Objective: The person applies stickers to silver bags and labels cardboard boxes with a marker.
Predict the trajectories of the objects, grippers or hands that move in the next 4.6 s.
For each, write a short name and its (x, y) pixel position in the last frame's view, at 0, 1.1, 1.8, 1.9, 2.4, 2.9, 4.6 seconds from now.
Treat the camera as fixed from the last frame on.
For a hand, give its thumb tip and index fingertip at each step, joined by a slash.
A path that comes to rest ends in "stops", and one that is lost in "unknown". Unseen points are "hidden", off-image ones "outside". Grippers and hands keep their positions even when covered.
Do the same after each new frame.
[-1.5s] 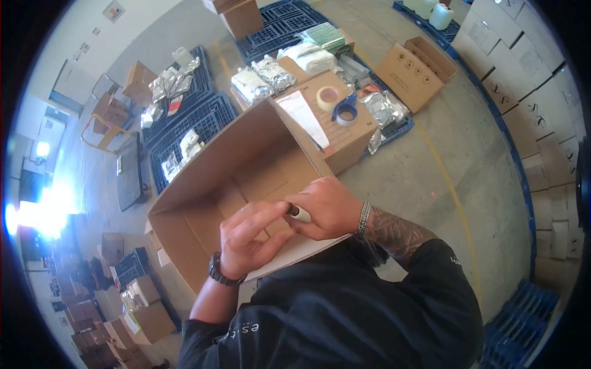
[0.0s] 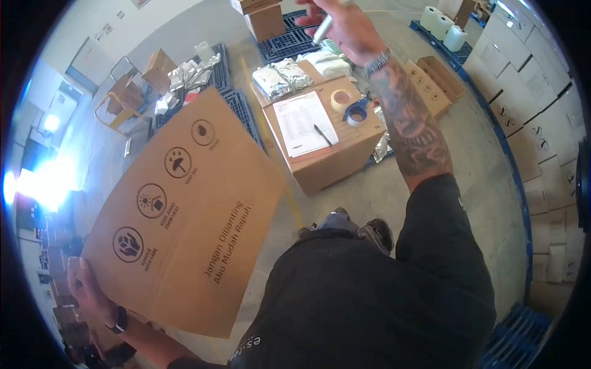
open cardboard box with leaf logo: (185, 217) (270, 186) (238, 198) (236, 198) (246, 184) (276, 157) (227, 177)
white marker with black cap: (325, 26) (384, 112) (389, 85) (392, 83) (395, 94) (382, 102) hidden
left hand: (81, 262)/(86, 262) (125, 215)/(136, 216) (92, 216)/(103, 214) (88, 214)/(100, 211) (93, 192)/(100, 191) (121, 123)/(118, 129) (107, 336)/(104, 321)
right hand: outside/(299, 8) (370, 118)/(366, 116) (371, 86)/(369, 86) (373, 82)/(371, 82) (376, 98)/(374, 97) (381, 135)/(354, 108) (323, 84)/(316, 89)

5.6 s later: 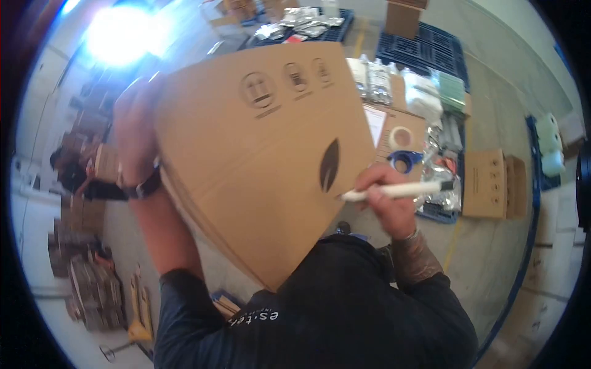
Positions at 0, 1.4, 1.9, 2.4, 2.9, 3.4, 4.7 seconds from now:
open cardboard box with leaf logo: (268, 152) (246, 163) (241, 164) (241, 161) (246, 156) (245, 155) (251, 157)
white marker with black cap: (397, 190) (324, 193) (321, 183) (326, 166) (326, 167) (330, 158) (345, 140)
left hand: (154, 90)/(154, 82) (163, 76)/(173, 90) (159, 82)/(168, 97) (160, 81)/(167, 97) (154, 83)/(156, 109) (153, 87)/(155, 111) (159, 104)/(162, 97)
right hand: (369, 185)/(360, 179) (272, 193)/(282, 195) (272, 186)/(282, 190) (278, 178)/(288, 183) (290, 174)/(290, 174) (294, 160)/(297, 167) (319, 139)/(319, 144)

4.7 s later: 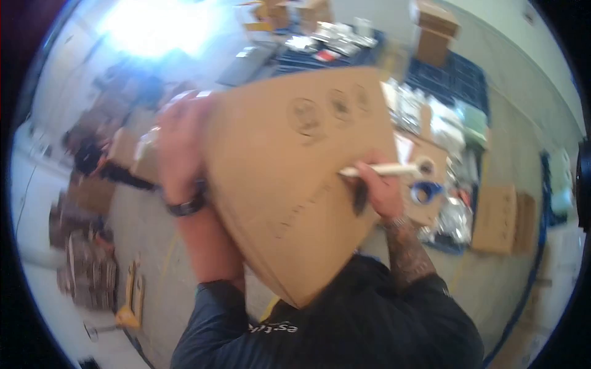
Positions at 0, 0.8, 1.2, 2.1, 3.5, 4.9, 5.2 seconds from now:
open cardboard box with leaf logo: (297, 175) (251, 197) (252, 197) (267, 186) (313, 164) stops
white marker with black cap: (383, 170) (387, 167) (390, 167) (391, 181) (385, 175) (389, 168) (390, 162)
left hand: (208, 105)/(211, 99) (215, 94)/(214, 109) (214, 95)/(212, 111) (214, 90)/(206, 115) (201, 84)/(206, 103) stops
right hand: (359, 165)/(358, 170) (369, 159)/(364, 165) (373, 158)/(367, 165) (366, 171)/(364, 167) (351, 166)/(359, 175) (355, 159)/(363, 170) (357, 153)/(366, 165)

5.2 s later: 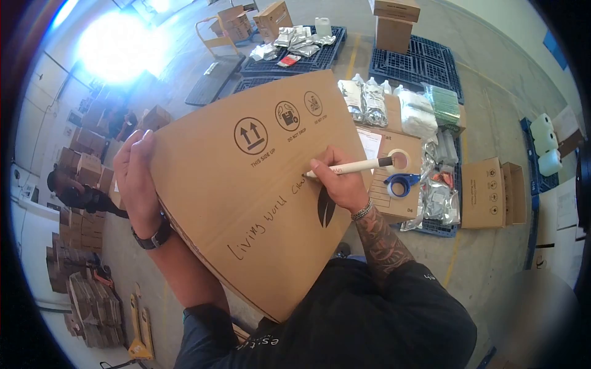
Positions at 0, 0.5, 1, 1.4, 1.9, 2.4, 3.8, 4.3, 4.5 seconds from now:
open cardboard box with leaf logo: (260, 186) (259, 184) (258, 185) (239, 189) (209, 233) (229, 252) (231, 220) (233, 223) (233, 224)
white marker with black cap: (349, 168) (353, 162) (359, 154) (421, 168) (351, 185) (355, 177) (347, 163) (333, 170) (338, 168)
stapled printed paper sheets: (369, 148) (369, 148) (369, 148) (369, 148) (369, 148) (369, 148) (308, 130) (312, 132) (318, 134)
left hand: (143, 132)/(153, 148) (143, 133)/(154, 141) (142, 142)/(149, 135) (123, 187)/(118, 176) (141, 243)/(145, 251) (197, 248)/(192, 258) (214, 231)/(208, 240) (215, 238)/(210, 247) (216, 238)/(211, 247)
right hand: (313, 165)/(325, 174) (318, 158)/(329, 168) (329, 148)/(336, 159) (403, 151)/(395, 154) (351, 191)/(361, 191) (357, 181)/(363, 176) (352, 168)/(356, 152) (342, 169)/(336, 162) (339, 175)/(345, 162)

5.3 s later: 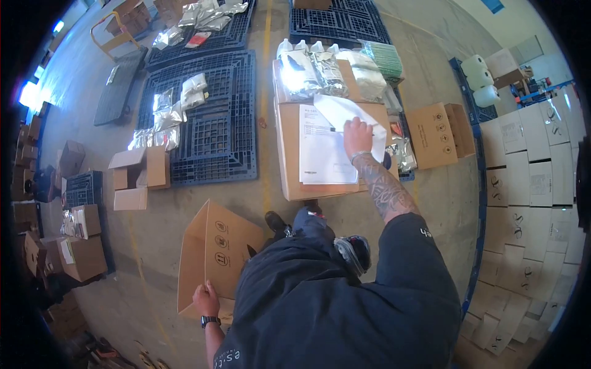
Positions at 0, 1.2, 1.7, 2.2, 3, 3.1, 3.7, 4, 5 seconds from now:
open cardboard box with leaf logo: (217, 256) (219, 260) (220, 258) (221, 259) (206, 286) (207, 280) (223, 276) (240, 291) (243, 361)
white marker with black cap: hidden (332, 141) (360, 106) (352, 98) (353, 108) (352, 109) (348, 110) (346, 112) (338, 118)
stapled printed paper sheets: (334, 138) (338, 139) (340, 139) (342, 139) (329, 158) (323, 158) (346, 157) (358, 162) (352, 184)
left hand: (208, 282)/(208, 294) (207, 288)/(207, 299) (208, 287)/(209, 298) (209, 288)/(209, 299) (210, 287)/(211, 296) (207, 288)/(208, 297) (215, 299)/(217, 312) (229, 316)/(232, 328) outside
right hand: (350, 131)/(348, 124) (328, 151)/(335, 144) (355, 119)/(362, 115) (352, 110)/(360, 106) (352, 119)/(360, 117) (352, 123)/(359, 120) (347, 122)/(353, 119) (349, 122)/(352, 119) (345, 127)/(350, 125)

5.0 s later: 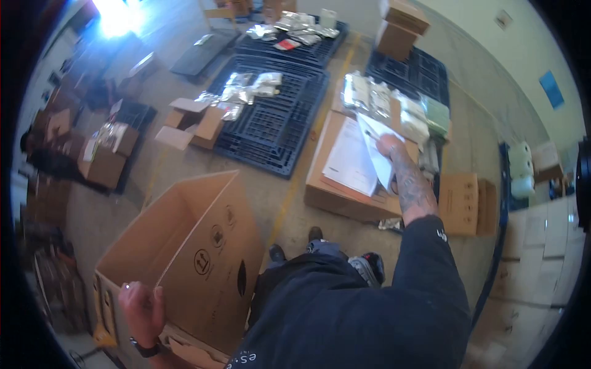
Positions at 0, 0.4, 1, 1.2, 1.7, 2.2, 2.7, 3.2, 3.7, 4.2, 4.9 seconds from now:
open cardboard box with leaf logo: (185, 268) (131, 281) (93, 286) (97, 292) (133, 258) (160, 209) (178, 244) (204, 227) (184, 205) (210, 198) (228, 196)
white marker with black cap: (373, 136) (351, 129) (352, 134) (314, 156) (217, 178) (176, 132) (200, 46) (340, 163) (260, 232) (295, 216) (310, 196)
left hand: (156, 292)/(147, 297) outside (121, 346)/(111, 334) (108, 299)/(100, 299) (106, 286)/(94, 285) (100, 253)/(69, 229) (73, 207)/(84, 198) (75, 178)/(85, 175) (76, 181)/(85, 182) (94, 191)/(103, 191) (117, 160)/(125, 169)
right hand: (376, 144)/(381, 146) (340, 134)/(342, 133) (336, 136)/(342, 142) (294, 145)/(293, 137) (197, 169)/(199, 153) (137, 109)/(149, 92) (161, 45)/(174, 37) (279, 128)/(277, 120) (234, 232)/(229, 223) (288, 230)/(269, 212) (307, 209)/(297, 215)

